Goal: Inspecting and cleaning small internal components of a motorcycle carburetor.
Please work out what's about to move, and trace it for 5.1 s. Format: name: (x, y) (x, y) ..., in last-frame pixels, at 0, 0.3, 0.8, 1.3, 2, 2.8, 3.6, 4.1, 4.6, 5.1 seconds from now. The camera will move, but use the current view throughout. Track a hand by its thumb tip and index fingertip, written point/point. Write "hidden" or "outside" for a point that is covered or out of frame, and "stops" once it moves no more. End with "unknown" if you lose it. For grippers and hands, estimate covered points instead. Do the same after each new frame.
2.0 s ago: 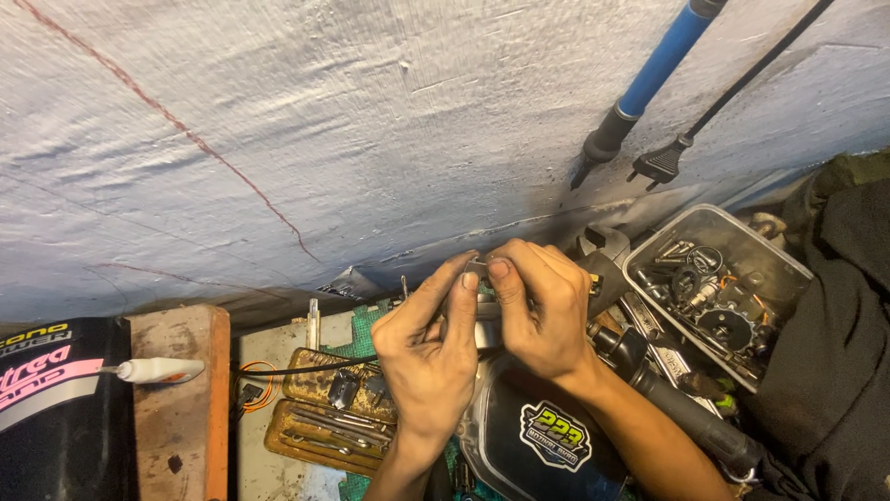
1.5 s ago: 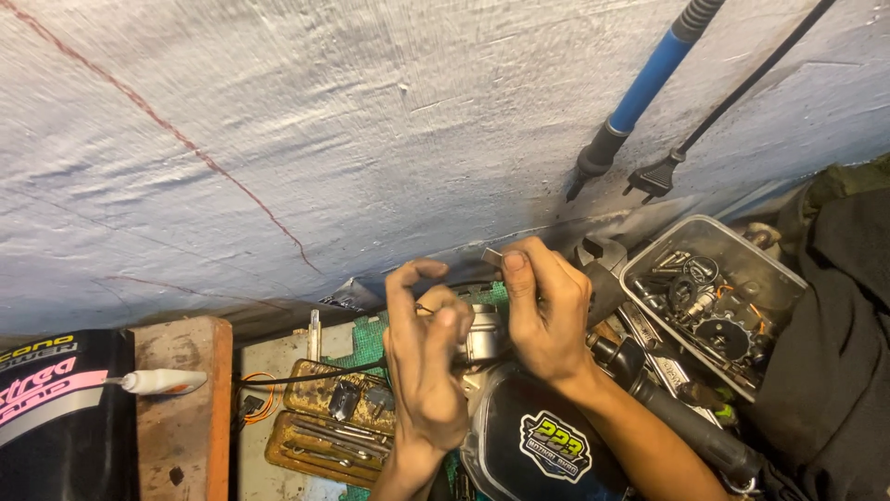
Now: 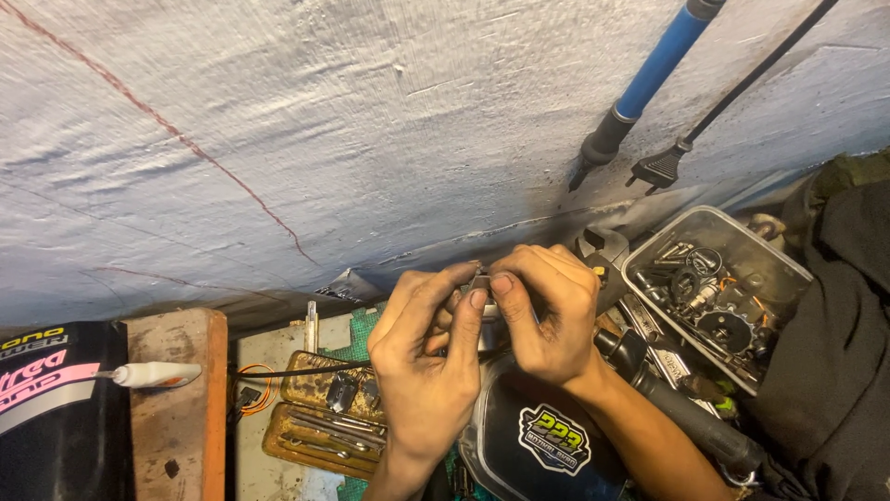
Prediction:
yellow utility knife: (485, 280) (487, 279) (495, 259) (485, 279) (495, 274) (486, 278) (516, 260) (544, 291) (535, 285) (516, 284)
left hand: (479, 295)/(472, 267) (482, 296)/(469, 267) (479, 285)/(467, 264) (473, 293)/(475, 262) (476, 284)/(475, 255) (478, 291)/(478, 258) (478, 296)/(464, 265) (485, 292)/(473, 280) (471, 297)/(467, 285) (464, 294)/(460, 282)
right hand: (495, 276)/(496, 277) (495, 274)/(496, 278) (514, 251)/(506, 261) (497, 267)/(496, 274) (510, 266)/(505, 274) (498, 268)/(496, 276) (531, 253)/(512, 253) (504, 283)/(502, 266) (507, 274)/(504, 265) (510, 295)/(501, 256)

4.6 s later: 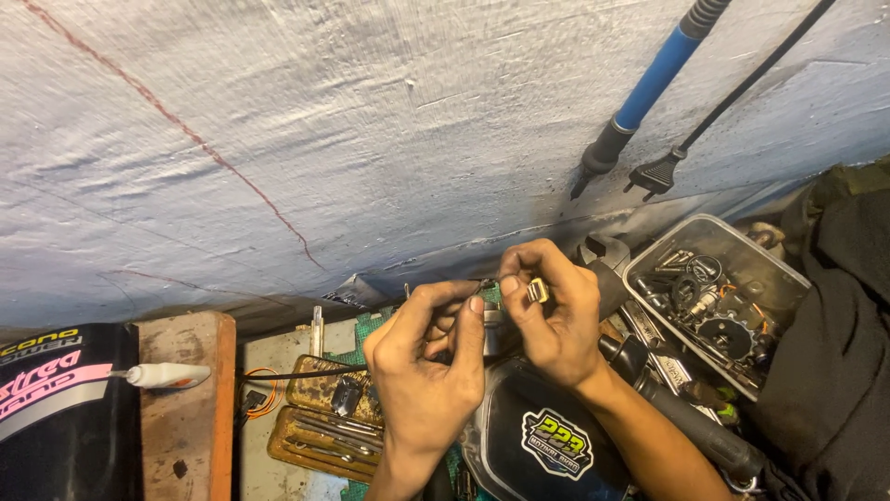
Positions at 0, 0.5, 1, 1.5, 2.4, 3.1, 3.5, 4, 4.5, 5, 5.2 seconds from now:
yellow utility knife: (537, 289) (519, 288) (495, 295) (483, 298) (480, 299) (488, 292) (507, 267) (487, 294) (488, 289) (541, 247) (551, 270)
tiny dark carburetor part: (483, 288) (473, 288) (478, 292) (471, 292) (470, 295) (481, 289) (487, 291) (473, 296) (481, 286) (467, 290) (464, 301)
left hand: (474, 301)/(471, 289) (467, 298)/(464, 286) (473, 300)/(475, 289) (464, 302)/(468, 287) (467, 307)/(474, 291) (483, 302)/(482, 284) (481, 299)/(479, 281) (477, 306)/(472, 288) (483, 301)/(478, 273) (481, 304)/(463, 276) (453, 309)/(463, 284)
right hand: (510, 278)/(506, 270) (513, 299)/(504, 261) (503, 290)/(495, 271) (487, 291)/(492, 280) (485, 294)/(494, 279) (493, 285)/(499, 278) (518, 270)/(509, 267) (493, 291)/(494, 280) (494, 287)/(489, 272) (553, 246)/(532, 232) (516, 271)/(513, 250)

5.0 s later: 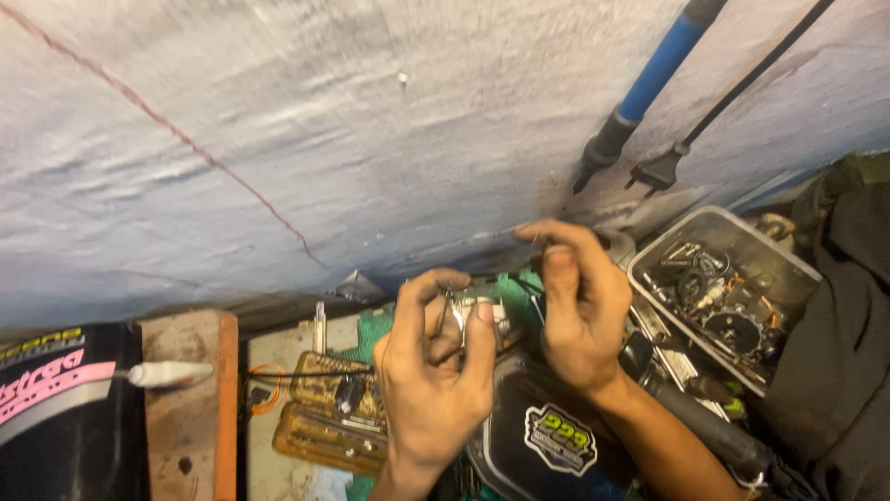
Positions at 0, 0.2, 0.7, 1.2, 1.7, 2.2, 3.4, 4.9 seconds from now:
yellow utility knife: (540, 248) (550, 272) (549, 298) (552, 293) (532, 287) (487, 303) stops
tiny dark carburetor part: (464, 292) (462, 304) (486, 298) (475, 308) (475, 298) (468, 302) (477, 301) (481, 303)
left hand: (479, 307)/(461, 279) (451, 312)/(460, 287) (478, 308)/(475, 298) (470, 318)/(467, 305) (468, 304)/(470, 292) (463, 312)/(467, 291) (477, 315)/(478, 296) (476, 311)/(480, 292)
right hand: (552, 247)/(531, 232) (514, 273)/(511, 252) (501, 302)/(494, 279) (517, 290)/(503, 289) (534, 302)/(516, 257) (494, 304)/(493, 290) (498, 298)/(500, 286) (503, 304)/(507, 290)

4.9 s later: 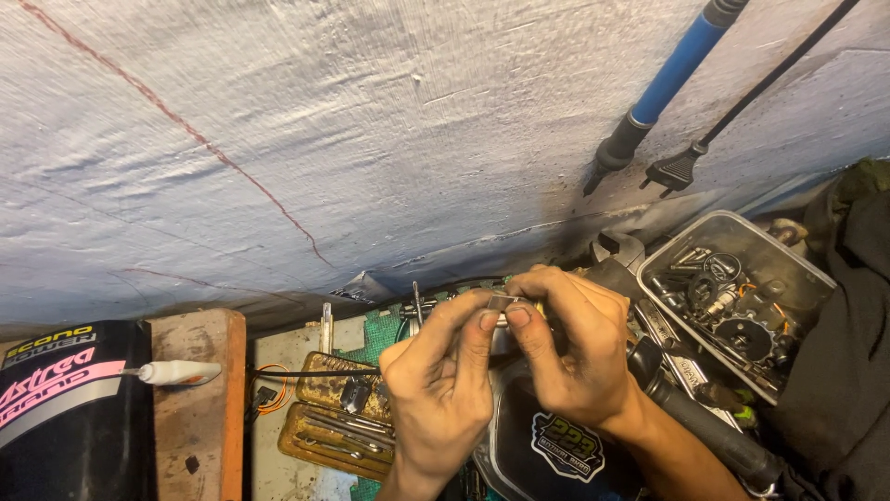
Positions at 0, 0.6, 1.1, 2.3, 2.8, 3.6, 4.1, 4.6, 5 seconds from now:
yellow utility knife: (503, 302) (486, 311) (480, 305) (487, 305) (488, 311) (483, 316) (511, 317) (496, 306) (487, 323)
tiny dark carburetor part: (492, 305) (468, 306) (463, 305) (477, 304) (469, 308) (470, 309) (475, 320) (476, 313) (462, 314)
left hand: (487, 313)/(491, 293) (462, 315)/(481, 305) (461, 314)/(480, 305) (475, 318)/(484, 299) (468, 318)/(473, 305) (470, 318)/(484, 322) (479, 334)/(486, 331) (478, 325)/(491, 320) (455, 316)/(465, 337)
right hand: (514, 306)/(518, 292) (494, 311)/(495, 294) (488, 308)/(492, 288) (487, 307)/(496, 288) (492, 312)/(498, 289) (495, 317)/(501, 284) (502, 319)/(515, 280) (506, 306)/(507, 280) (500, 319)/(502, 288)

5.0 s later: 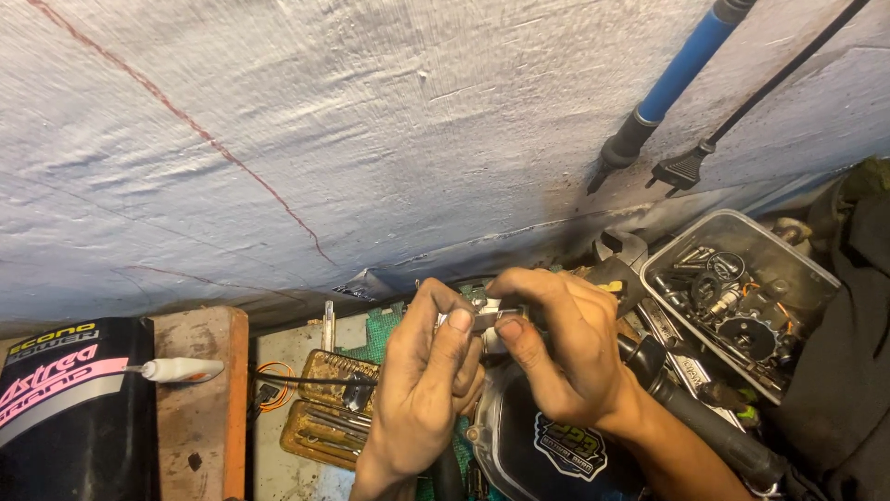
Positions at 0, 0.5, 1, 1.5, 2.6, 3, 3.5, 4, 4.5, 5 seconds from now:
yellow utility knife: (491, 320) (491, 323) (489, 314) (496, 323) (495, 312) (508, 332) (504, 336) (510, 330) (509, 337) (500, 340)
tiny dark carburetor part: (466, 310) (473, 326) (477, 315) (483, 321) (481, 308) (495, 326) (488, 331) (492, 328) (488, 335) (487, 339)
left hand: (459, 313)/(469, 333) (471, 330)/(480, 337) (481, 327)/(475, 327) (486, 329)/(485, 314) (483, 311)/(483, 310) (497, 334)/(493, 330) (487, 338)/(489, 333) (490, 340)/(489, 335) (480, 344)/(479, 330) (485, 350)/(492, 339)
right hand: (504, 315)/(505, 285) (499, 318)/(497, 293) (501, 309)/(496, 283) (508, 321)/(506, 292) (507, 310)/(505, 282) (521, 333)/(521, 305) (514, 337)/(516, 308) (519, 329)/(520, 308) (522, 339)/(535, 314) (513, 342)/(524, 310)

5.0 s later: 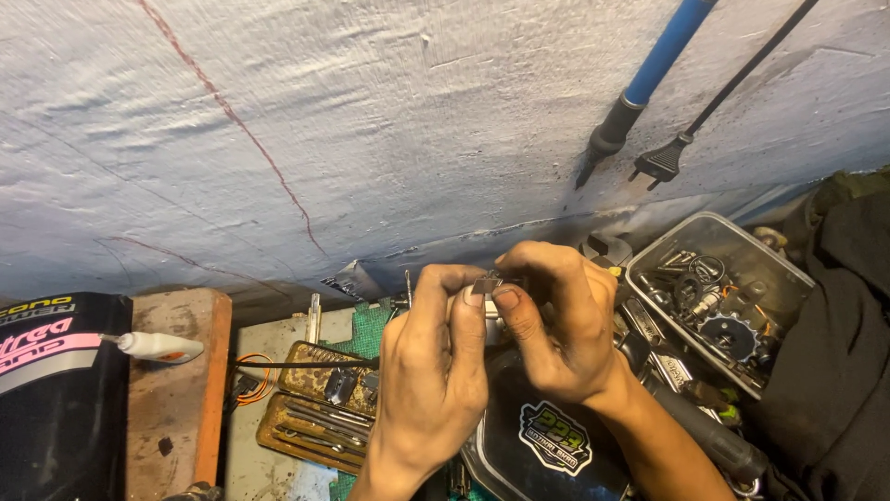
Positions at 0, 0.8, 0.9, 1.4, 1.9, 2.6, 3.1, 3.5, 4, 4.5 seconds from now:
yellow utility knife: (488, 284) (484, 291) (483, 296) (478, 295) (479, 298) (478, 298) (476, 299) (522, 243) (559, 300) (556, 305)
tiny dark carburetor part: (476, 283) (470, 299) (465, 299) (464, 298) (466, 300) (467, 301) (463, 303) (475, 296) (483, 295) (487, 285)
left hand: (473, 291)/(480, 284) (477, 308)/(473, 287) (468, 307)/(471, 294) (465, 304)/(470, 302) (469, 305)/(472, 302) (472, 305)/(471, 305) (476, 309)/(473, 316) (466, 299)/(476, 299) (468, 300)/(483, 304) (483, 293)/(466, 294)
right hand: (501, 287)/(512, 255) (487, 294)/(496, 258) (485, 300)/(494, 262) (484, 297)/(495, 266) (484, 299)/(496, 269) (484, 300)/(496, 270) (485, 301)/(495, 272) (527, 254)/(530, 216) (495, 298)/(497, 276) (497, 285)/(496, 272)

